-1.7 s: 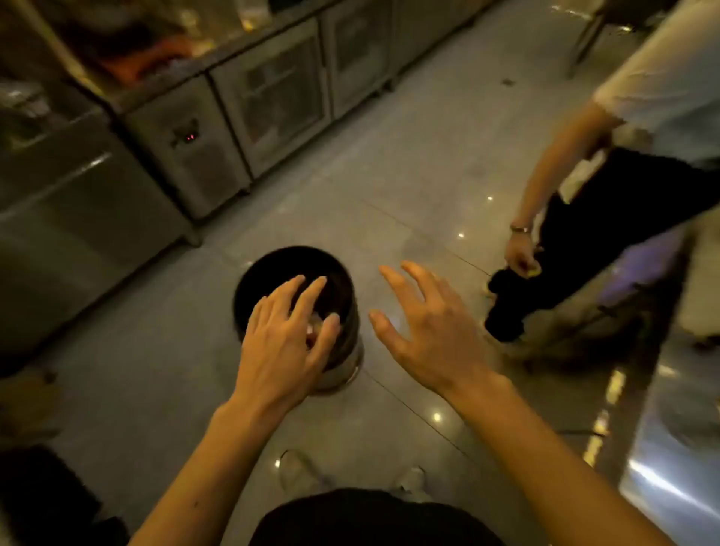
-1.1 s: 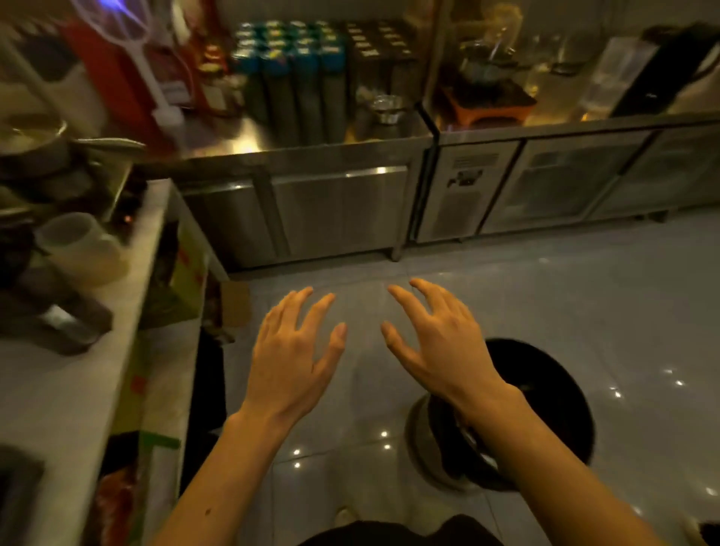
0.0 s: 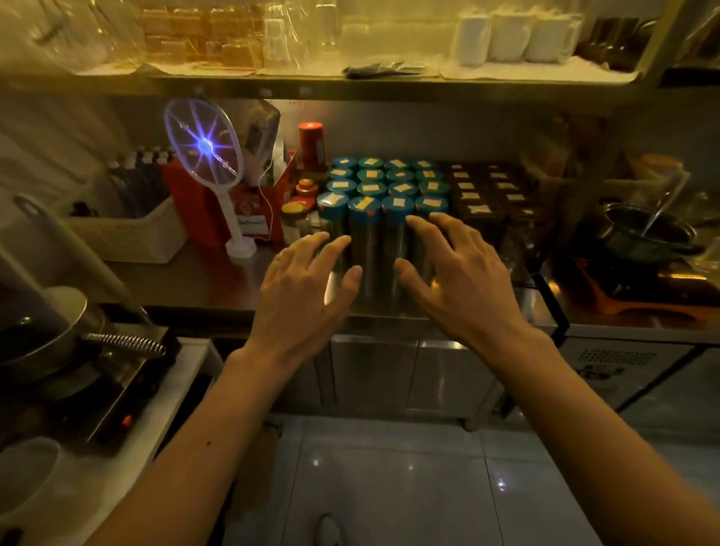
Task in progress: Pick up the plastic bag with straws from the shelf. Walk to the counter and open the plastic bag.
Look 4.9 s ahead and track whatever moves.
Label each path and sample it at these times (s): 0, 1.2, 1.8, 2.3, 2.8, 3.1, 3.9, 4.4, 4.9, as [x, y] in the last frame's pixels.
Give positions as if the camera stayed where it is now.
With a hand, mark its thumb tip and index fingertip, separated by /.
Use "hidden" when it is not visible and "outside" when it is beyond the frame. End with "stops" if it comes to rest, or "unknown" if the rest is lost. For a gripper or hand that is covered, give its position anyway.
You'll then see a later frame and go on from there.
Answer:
clear plastic zip bag: [388, 69] [388, 69] [399, 47] outside outside [392, 21] outside hidden hidden
bunch of black straws: [380, 71] [380, 71] [389, 53] [361, 25] [364, 39] [388, 79] outside hidden hidden
left hand: [351, 263]/[341, 230] [379, 76]/[373, 46] [380, 65]/[383, 44] [343, 39]/[344, 32] [338, 58]/[345, 44] [355, 94]/[367, 80] outside unknown
right hand: [399, 257]/[413, 210] [412, 76]/[417, 47] [419, 38]/[416, 32] [406, 4]/outside [373, 48]/[405, 31] [420, 80]/[427, 70] outside unknown

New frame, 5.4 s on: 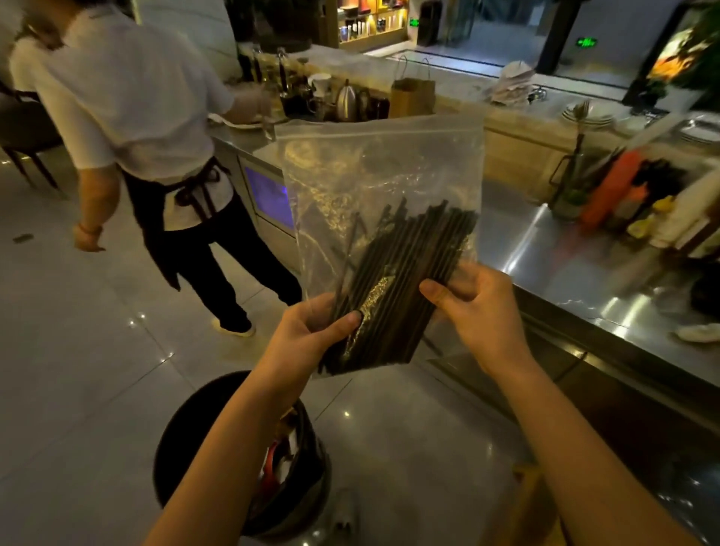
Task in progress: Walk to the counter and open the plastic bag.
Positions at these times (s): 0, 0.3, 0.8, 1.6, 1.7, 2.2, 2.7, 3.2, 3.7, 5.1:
clear plastic zip bag: [382, 236] [395, 185] [418, 155] [470, 127] [468, 124] [451, 115] [462, 109] [465, 103] [461, 110] [463, 119]
bunch of black straws: [396, 287] [404, 223] [421, 180] [467, 144] [464, 141] [446, 129] [457, 121] [461, 112] hidden hidden
left hand: [354, 314]/[364, 299] [373, 246]/[383, 237] [397, 194]/[403, 188] [456, 145]/[454, 140] [456, 137]/[454, 133] [436, 124]/[438, 121] [446, 121]/[449, 119] [444, 82]/[448, 83] [456, 104]/[459, 104] [456, 118]/[460, 117]
right hand: [421, 280]/[424, 257] [426, 217]/[430, 204] [437, 173]/[442, 180] [484, 144]/[485, 149] [481, 144]/[481, 146] [458, 131]/[462, 126] [499, 87]/[496, 88] [499, 95]/[505, 88] [478, 98]/[470, 111] [464, 117]/[460, 122]

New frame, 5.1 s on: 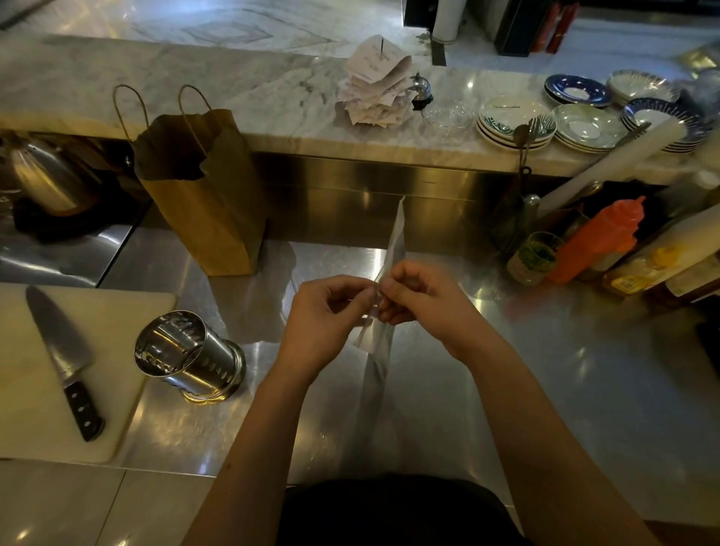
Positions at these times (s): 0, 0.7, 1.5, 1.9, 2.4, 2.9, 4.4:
clear plastic zip bag: [385, 287] [379, 301] [380, 280] [376, 295] [367, 317] [366, 313] [368, 326]
bunch of black straws: hidden hidden [379, 272] [373, 288] [370, 288] [363, 306] [363, 315]
left hand: [370, 290]/[378, 285] [368, 288]/[378, 285] [350, 278]/[355, 272] [347, 291]/[362, 285] [360, 300]/[372, 292] [348, 303]/[346, 275] [327, 311]/[324, 274]
right hand: [384, 280]/[381, 292] [385, 278]/[383, 294] [402, 260]/[396, 277] [413, 266]/[411, 274] [373, 302]/[383, 279] [389, 301]/[395, 271] [410, 297]/[408, 277]

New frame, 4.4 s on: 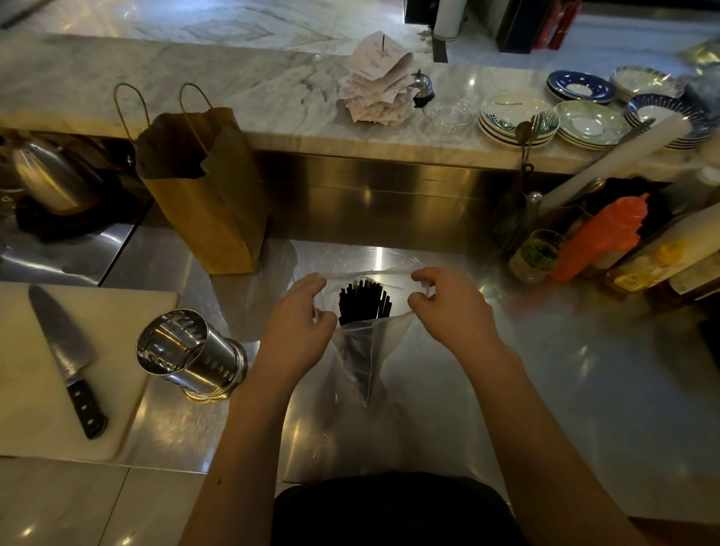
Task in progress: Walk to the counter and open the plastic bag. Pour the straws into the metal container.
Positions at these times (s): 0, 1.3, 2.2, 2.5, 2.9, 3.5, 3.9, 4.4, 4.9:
clear plastic zip bag: [369, 324] [400, 309] [343, 266] [325, 257] [313, 260] [304, 270] [277, 297] [205, 312] [215, 291]
bunch of black straws: [364, 313] [377, 347] [360, 316] [342, 313] [336, 315] [329, 319] [300, 356] [233, 375] [229, 356]
left hand: [328, 309]/[325, 273] [364, 343]/[358, 302] [325, 297]/[345, 303] [319, 297]/[337, 298] [316, 294]/[345, 287] [310, 299]/[326, 300] [289, 345]/[305, 322] [211, 355]/[222, 340] [199, 339]/[216, 328]
right hand: [412, 294]/[409, 275] [414, 257]/[393, 244] [366, 264]/[361, 272] [373, 259]/[367, 270] [371, 269]/[364, 279] [365, 279]/[357, 286] [348, 287]/[342, 294] [321, 326]/[325, 300] [276, 384]/[278, 353]

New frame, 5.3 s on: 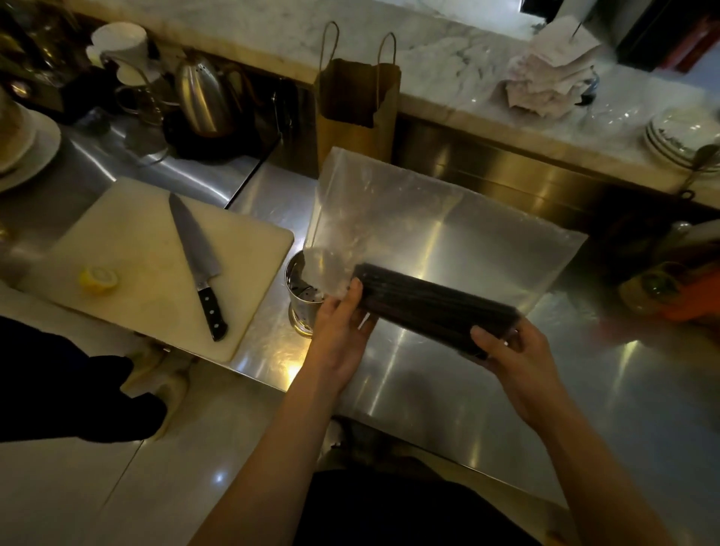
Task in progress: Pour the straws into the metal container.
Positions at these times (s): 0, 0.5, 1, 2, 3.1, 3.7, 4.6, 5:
clear plastic zip bag: [428, 253] [460, 277] [443, 261] [418, 232] [398, 207] [392, 207] [357, 198] [335, 195]
bunch of black straws: [433, 310] [472, 331] [453, 315] [423, 286] [381, 269] [363, 270] [339, 267] [316, 265]
left hand: [359, 286]/[366, 280] [387, 315]/[395, 310] [367, 298]/[382, 293] [356, 288]/[373, 283] [350, 275]/[372, 271] [347, 277]/[371, 273] [340, 275]/[360, 270] [323, 286]/[354, 295]
right hand: [479, 331]/[479, 308] [515, 350]/[515, 325] [504, 337]/[507, 305] [480, 298]/[479, 267] [454, 253]/[455, 225] [449, 247]/[451, 215] [402, 219]/[400, 195] [388, 210]/[386, 186]

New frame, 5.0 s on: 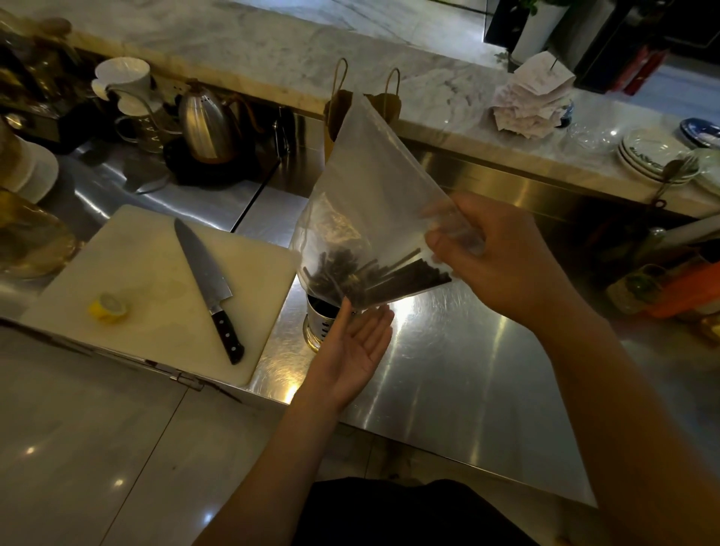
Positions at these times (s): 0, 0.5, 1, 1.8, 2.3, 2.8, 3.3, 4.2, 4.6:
clear plastic zip bag: [377, 216] [361, 221] [354, 220] [337, 212] [336, 210] [335, 199] [321, 192] [328, 183] [330, 194]
bunch of black straws: [366, 281] [353, 285] [353, 282] [342, 278] [336, 283] stops
left hand: [350, 302]/[378, 309] [305, 280]/[271, 251] [334, 241]/[294, 195] [308, 231]/[270, 204] [311, 236]/[273, 209] [301, 227]/[264, 202] [287, 225]/[253, 205] [292, 236]/[250, 214] [305, 246]/[286, 233]
right hand: [429, 228]/[423, 207] [411, 222]/[408, 203] [402, 214]/[407, 195] [384, 262]/[379, 251] [387, 257]/[383, 253] [389, 249]/[382, 241] [383, 237]/[378, 237] [383, 252]/[381, 245] [393, 252]/[390, 243]

